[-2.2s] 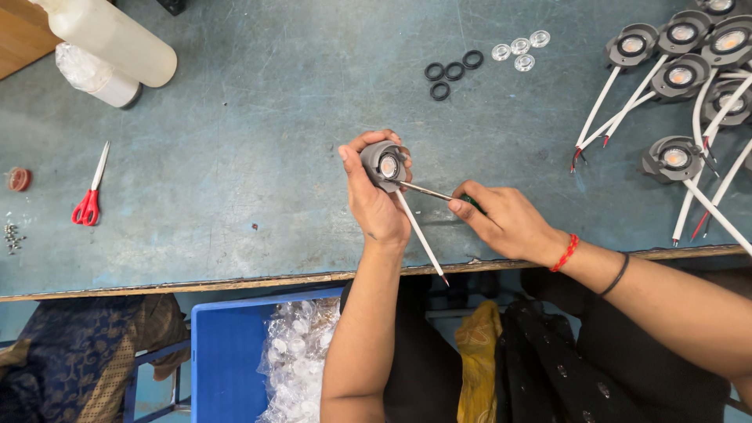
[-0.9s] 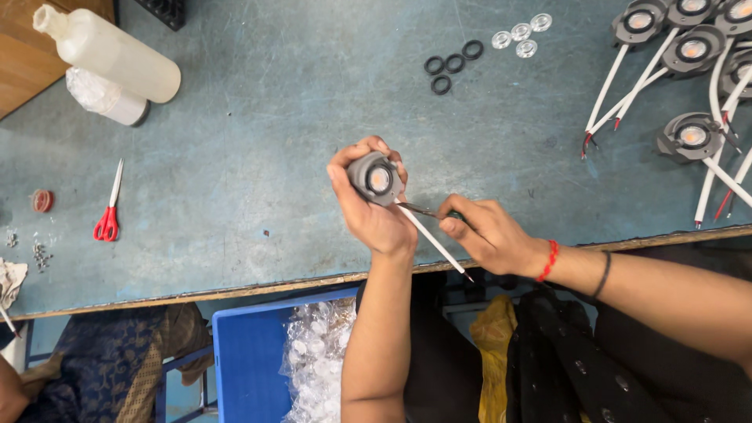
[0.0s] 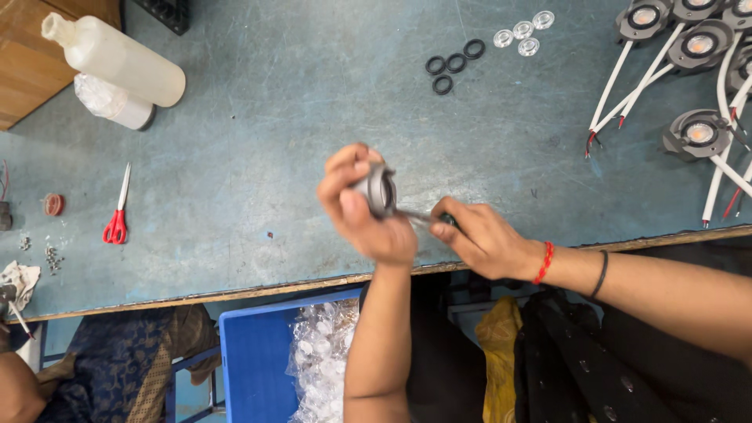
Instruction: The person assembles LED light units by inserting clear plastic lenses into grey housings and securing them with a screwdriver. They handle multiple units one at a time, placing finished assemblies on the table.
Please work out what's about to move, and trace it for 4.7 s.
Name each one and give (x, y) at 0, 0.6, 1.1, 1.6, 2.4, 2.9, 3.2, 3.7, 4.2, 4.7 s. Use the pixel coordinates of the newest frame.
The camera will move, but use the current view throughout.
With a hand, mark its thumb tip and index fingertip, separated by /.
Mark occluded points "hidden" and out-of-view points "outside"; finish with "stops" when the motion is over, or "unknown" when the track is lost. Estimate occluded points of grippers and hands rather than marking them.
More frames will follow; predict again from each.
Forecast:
green-handled screwdriver: (437, 219) (446, 212) (575, 152) (471, 336) (529, 315) (584, 295) (608, 277) (516, 244) (524, 143) (485, 178)
grey LED unit with white cable: (377, 190) (384, 180) (402, 191) (494, 152) (654, 4) (639, 49) stops
grey LED unit with white cable: hidden hidden hidden outside outside outside outside (431, 50) (385, 143) (390, 157)
left hand: (346, 194)/(357, 168) (341, 164)/(371, 150) (362, 171)/(400, 164) (494, 142)/(477, 138) (647, 60)/(623, 18) outside outside (413, 34)/(406, 18) (352, 132)/(382, 125) (357, 140)/(403, 115)
right hand: (433, 224)/(437, 220) (448, 220)/(450, 217) (575, 166)/(532, 177) (473, 367)/(463, 324) (467, 338)/(464, 328) (586, 289)/(549, 283) (616, 271)/(573, 266) (529, 266)/(494, 242) (503, 163)/(498, 141) (488, 185)/(482, 194)

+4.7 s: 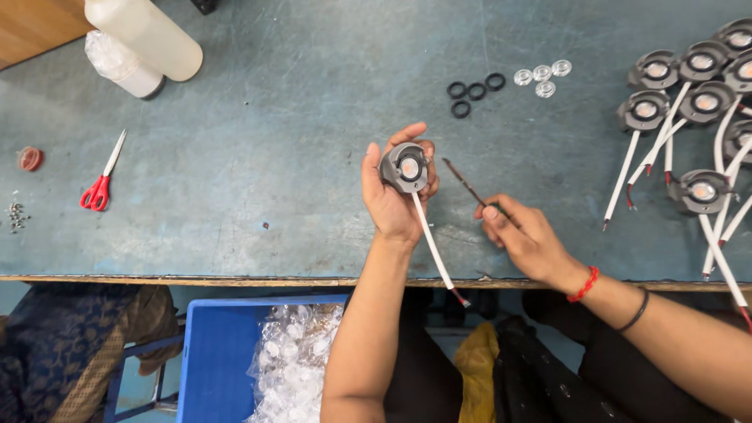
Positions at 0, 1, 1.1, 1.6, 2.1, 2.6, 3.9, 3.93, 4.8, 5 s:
green-handled screwdriver: (484, 204) (497, 198) (499, 196) (501, 195) (471, 216) (452, 222) (431, 235) (433, 235) (450, 224) (454, 224)
grey LED unit with white cable: (405, 167) (429, 150) (433, 150) (428, 156) (404, 172) (394, 182) (423, 214) (418, 217) (393, 179) (396, 180)
left hand: (371, 146)/(419, 131) (411, 123)/(435, 113) (413, 122)/(447, 121) (404, 129)/(441, 123) (372, 151)/(408, 146) (353, 160)/(391, 156) (384, 204)/(410, 184) (377, 201)/(405, 183) (348, 159)/(389, 159) (351, 159)/(393, 159)
right hand: (487, 211)/(478, 219) (489, 214)/(490, 206) (492, 215)/(494, 205) (492, 216)/(491, 204) (466, 233)/(473, 228) (445, 237)/(463, 233) (417, 240)/(439, 249) (419, 240)/(440, 248) (434, 236)/(462, 244) (439, 237)/(465, 243)

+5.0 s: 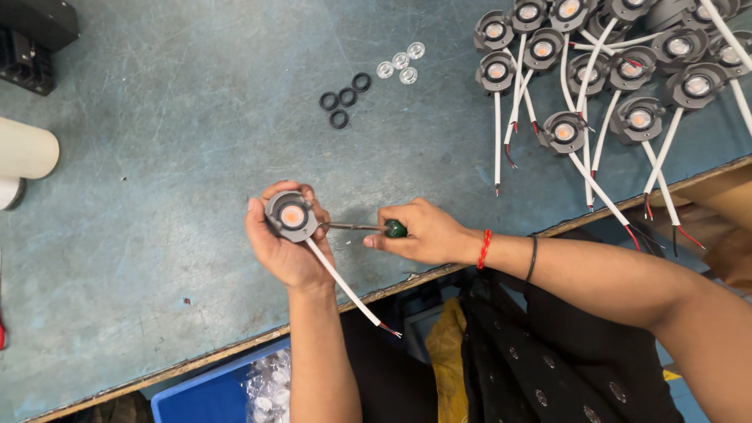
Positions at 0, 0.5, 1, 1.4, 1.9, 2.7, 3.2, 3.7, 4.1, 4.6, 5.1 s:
green-handled screwdriver: (378, 228) (384, 224) (378, 226) (356, 253) (349, 253) (416, 174) (422, 171) (406, 191) (413, 384) (425, 380) (419, 364)
grey LED unit with white cable: (496, 72) (496, 72) (496, 72) (496, 72) (496, 72) (496, 72) (496, 72) (496, 72) (496, 72) (496, 72) (479, 41)
grey LED unit with white cable: (291, 216) (292, 215) (295, 217) (296, 257) (291, 242) (311, 216) (330, 223) (321, 188) (411, 175) (476, 115) (487, 72)
left hand: (248, 205)/(290, 190) (256, 204)/(294, 187) (261, 204)/(296, 186) (253, 237)/(280, 205) (251, 243)/(282, 219) (273, 187)/(328, 189) (307, 184)/(356, 188) (336, 182)/(322, 164) (407, 175)/(393, 163) (474, 144)/(456, 92) (492, 102)/(478, 45)
right hand: (367, 246)/(396, 240) (376, 238)/(406, 232) (368, 241)/(399, 235) (350, 263)/(367, 255) (344, 271)/(375, 262) (392, 200)/(407, 205) (396, 192)/(410, 199) (387, 217)/(391, 211) (394, 413)/(402, 375) (409, 395)/(399, 377) (387, 380)/(370, 362)

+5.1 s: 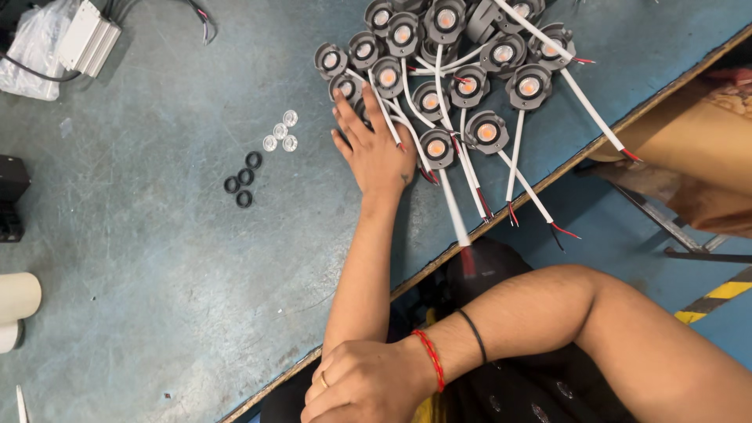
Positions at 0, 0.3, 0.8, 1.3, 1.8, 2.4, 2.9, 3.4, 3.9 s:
green-handled screwdriver: (349, 419) (343, 411) (341, 407) (339, 403) (333, 324) (331, 279) (374, 153) (376, 200) (331, 242)
grey LED unit with white cable: (345, 89) (330, 71) stops
grey LED unit with white cable: (365, 112) (361, 97) (356, 92) stops
grey LED unit with white cable: (436, 148) (436, 148) (436, 148) (436, 148) (436, 148) (402, 168) (314, 239) (278, 285) (230, 317)
grey LED unit with white cable: (486, 133) (486, 133) (486, 133) (498, 73) (486, 61) stops
grey LED unit with white cable: (468, 86) (468, 86) (468, 86) (461, 56) (463, 54) (463, 54) (463, 54) hidden hidden
grey LED unit with white cable: (430, 101) (430, 101) (430, 101) (418, 63) stops
left hand: (398, 124)/(363, 81) (388, 122)/(356, 77) (507, 193)/(444, 111) (517, 112)/(464, 47) (479, 176)/(454, 125) (427, 174)/(392, 144) (311, 238)/(318, 200) (278, 274)/(307, 236) (232, 311)/(254, 257)
right hand: outside (332, 420)/(319, 407) (320, 422)/(310, 411) (322, 419)/(321, 397) (325, 345)/(322, 325) (313, 307)/(324, 297) (350, 182)/(358, 176) (359, 239)/(356, 221) (349, 248)/(312, 231)

